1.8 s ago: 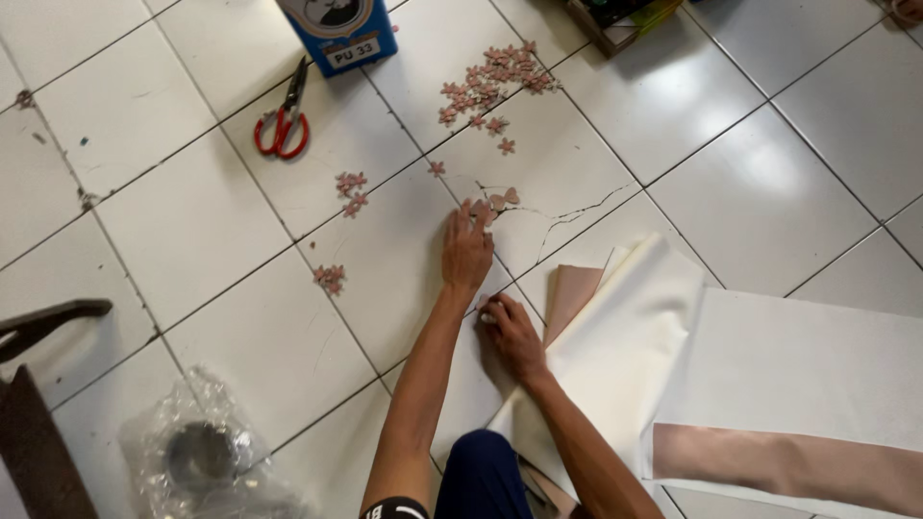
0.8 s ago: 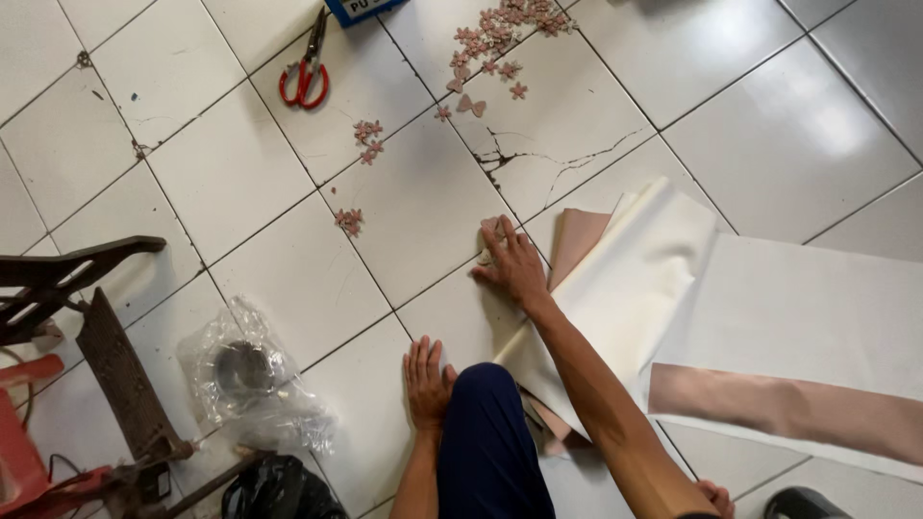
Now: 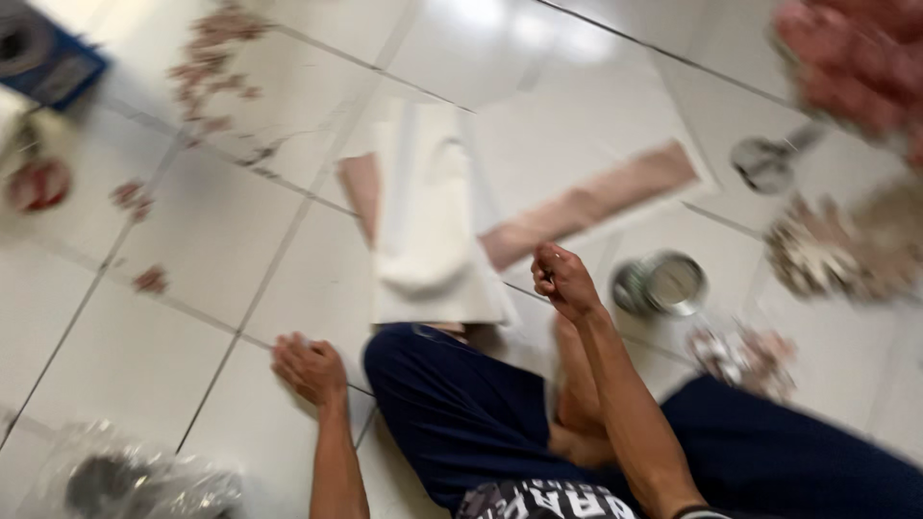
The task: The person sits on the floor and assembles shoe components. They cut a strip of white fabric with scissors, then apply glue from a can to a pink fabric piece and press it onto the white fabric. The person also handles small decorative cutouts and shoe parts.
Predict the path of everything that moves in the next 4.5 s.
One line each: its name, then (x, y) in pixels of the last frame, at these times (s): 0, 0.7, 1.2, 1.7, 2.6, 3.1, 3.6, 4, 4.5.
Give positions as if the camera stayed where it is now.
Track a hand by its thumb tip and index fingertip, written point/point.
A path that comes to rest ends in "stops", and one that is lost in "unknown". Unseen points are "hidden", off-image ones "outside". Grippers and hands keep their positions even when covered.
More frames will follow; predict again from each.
green and black glue can: (659, 285) (659, 285) (659, 285) (681, 300) (710, 307) (710, 307) (654, 319) (647, 321) (666, 335)
round metal lid: (675, 281) (675, 281) (675, 281) (698, 300) (725, 305) (725, 305) (664, 316) (680, 321) (723, 332)
large white fabric sheet: (498, 195) (505, 171) (496, 182) (485, 190) (479, 193) (489, 191) (505, 186) stops
long pink fabric strip: (591, 205) (591, 208) (570, 220) (552, 233) (551, 233) (559, 234) (560, 242) stops
small bunch of butterfly cutouts: (548, 271) (763, 348) hidden hidden hidden hidden hidden hidden hidden
left hand: (313, 337)/(290, 329) (375, 260)/(355, 247) (368, 260)/(354, 247) (414, 234)/(398, 233) (440, 249)/(412, 244) (463, 239)/(453, 224) (633, 343)/(636, 280) (631, 352)/(641, 286) (632, 353)/(653, 292)
right hand: (544, 245)/(539, 259) (774, 350)/(764, 343) (694, 332)/(721, 317) (653, 316)/(709, 278) (586, 304)/(619, 280) (649, 336)/(656, 337) (617, 324)/(674, 295) (654, 324)/(687, 284) (759, 337)/(717, 314)

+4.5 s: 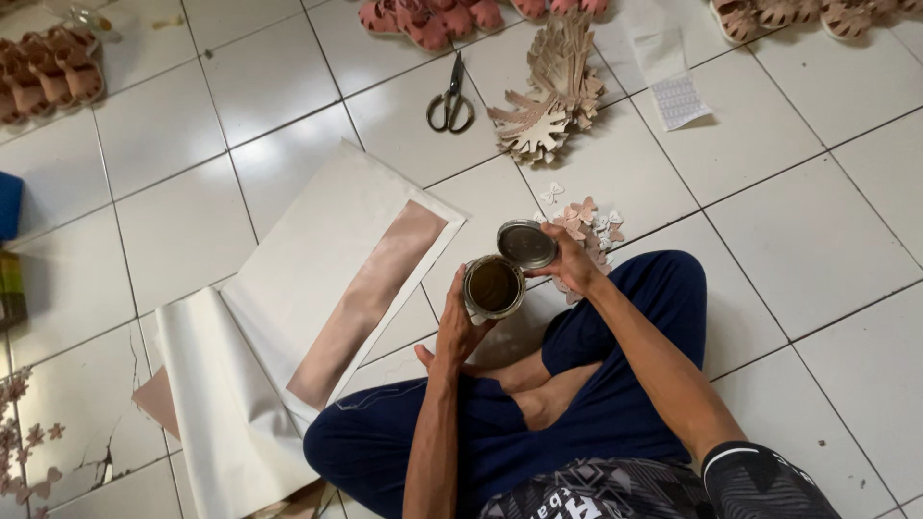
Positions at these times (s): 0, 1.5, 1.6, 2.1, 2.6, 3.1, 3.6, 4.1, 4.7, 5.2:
green and black glue can: (492, 288) (489, 282) (492, 282) (489, 281) (484, 279) (481, 262) (564, 256) stops
round metal lid: (526, 245) (533, 218) stops
large white fabric sheet: (286, 308) (286, 308) (286, 308) (286, 308) (286, 308) (286, 308) (286, 308) (286, 310) (296, 287) (298, 283)
long pink fabric strip: (368, 301) (368, 301) (368, 301) (368, 301) (368, 301) (368, 301) (368, 301) (372, 291) (387, 272) (391, 272)
left hand: (500, 316)/(460, 267) (494, 312)/(462, 269) (496, 314)/(466, 271) (501, 315)/(478, 269) (499, 306)/(451, 266) (504, 289)/(449, 252) (558, 296)/(523, 240) (350, 336)/(333, 326) (441, 269)/(422, 243) (442, 282)/(420, 253)
right hand: (548, 225)/(522, 232) (518, 287)/(513, 265) (505, 304)/(489, 289) (497, 295)/(496, 291) (523, 315)/(510, 290) (613, 250)/(556, 251) (557, 256)/(522, 237) (466, 210)/(482, 174) (460, 234)/(480, 196) (445, 242)/(444, 211)

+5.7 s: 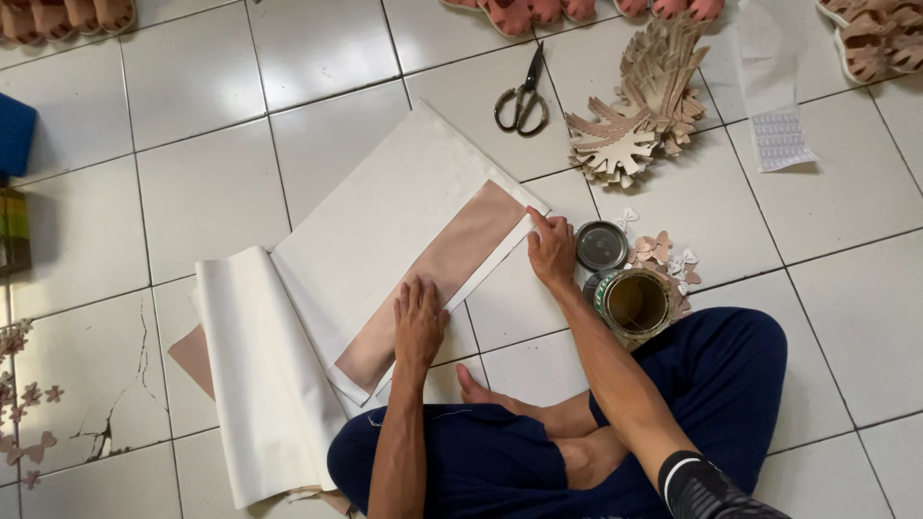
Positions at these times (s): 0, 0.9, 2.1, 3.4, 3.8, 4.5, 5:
green and black glue can: (630, 301) (630, 301) (630, 301) (630, 301) (630, 300) (544, 329) (544, 328)
left hand: (445, 311)/(429, 283) (443, 311)/(429, 283) (444, 309)/(430, 281) (424, 318)/(398, 296) (629, 334)/(591, 270) (546, 360)/(527, 306) (547, 359)/(521, 305)
right hand: (533, 231)/(529, 205) (522, 238)/(512, 221) (515, 247)/(507, 228) (628, 301)/(621, 299) (637, 302)/(628, 284) (545, 336)/(547, 335) (555, 345)/(541, 327)

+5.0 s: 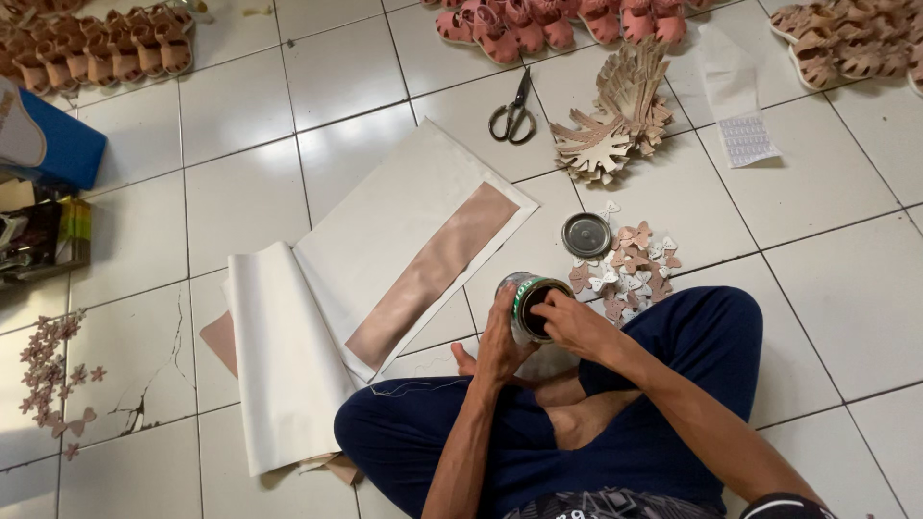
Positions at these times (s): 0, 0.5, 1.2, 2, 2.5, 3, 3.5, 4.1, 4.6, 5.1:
green and black glue can: (534, 306) (532, 298) (387, 221) (387, 221) (387, 221) (387, 221) (412, 232) (449, 252) (426, 274) (381, 296)
left hand: (540, 341)/(512, 286) (537, 333)/(498, 280) (400, 282)/(359, 271) (369, 339)/(357, 343) (366, 340)/(356, 341) (374, 312)/(332, 298) (433, 256)/(382, 223) (465, 291)/(434, 253) (447, 310)/(398, 275) (413, 327)/(339, 304)
right hand: (546, 325)/(533, 309) (567, 335)/(546, 315) (482, 297)/(475, 260) (476, 296)/(471, 263) (466, 308)/(458, 279) (483, 254)/(498, 218) (452, 254)/(440, 237) (465, 282)/(460, 274) (464, 339)/(460, 310) (521, 343)/(504, 309)

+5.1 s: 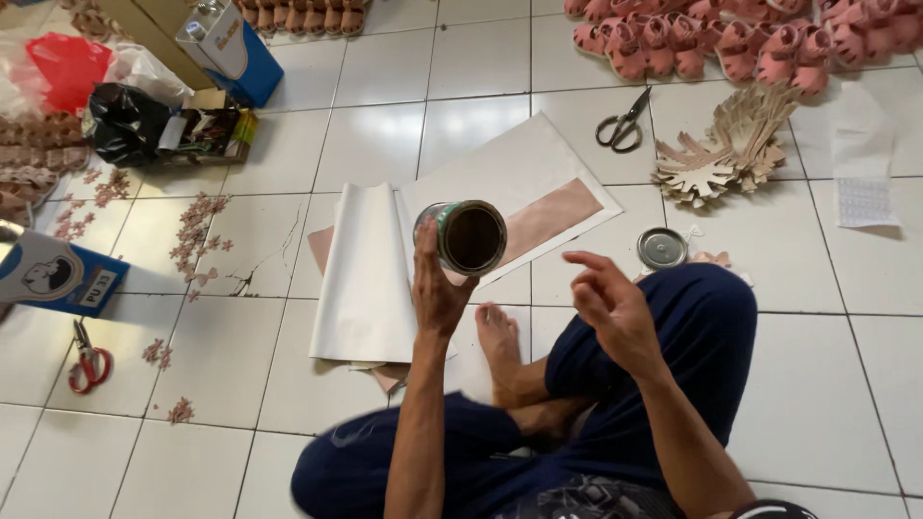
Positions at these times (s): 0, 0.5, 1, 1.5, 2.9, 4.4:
green and black glue can: (463, 236) (463, 201) (472, 201) (478, 200) (478, 200) (485, 233)
left hand: (481, 270)/(433, 225) (491, 218)/(431, 189) (484, 224)/(438, 187) (444, 295)/(426, 279) (449, 304)/(431, 286) (490, 265)/(472, 219)
right hand: (575, 289)/(567, 262) (555, 250)/(559, 228) (529, 271)/(531, 241) (533, 277)/(530, 249) (514, 282)/(512, 268) (489, 253)/(489, 246)

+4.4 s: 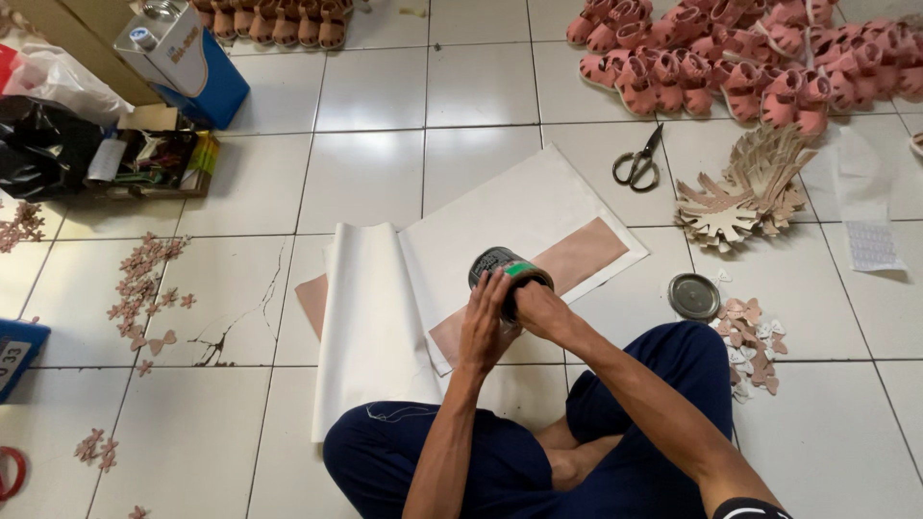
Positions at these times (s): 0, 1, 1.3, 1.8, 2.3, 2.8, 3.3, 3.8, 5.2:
green and black glue can: (509, 283) (493, 253) (469, 237) (471, 239) (471, 239) (471, 239) (471, 239) (480, 241) (494, 284)
left hand: (520, 321)/(507, 275) (513, 279)/(465, 235) (487, 259)/(429, 218) (466, 346)/(429, 335) (456, 341)/(422, 333) (461, 351)/(431, 336) (456, 346)/(430, 330) (500, 263)/(456, 221) (514, 315)/(485, 268)
right hand: (512, 303)/(510, 295) (579, 311)/(572, 284) (544, 335)/(544, 299) (523, 343)/(524, 310) (508, 361)/(507, 326) (526, 338)/(529, 313) (495, 355)/(497, 339) (526, 279)/(528, 247) (518, 334)/(516, 310)

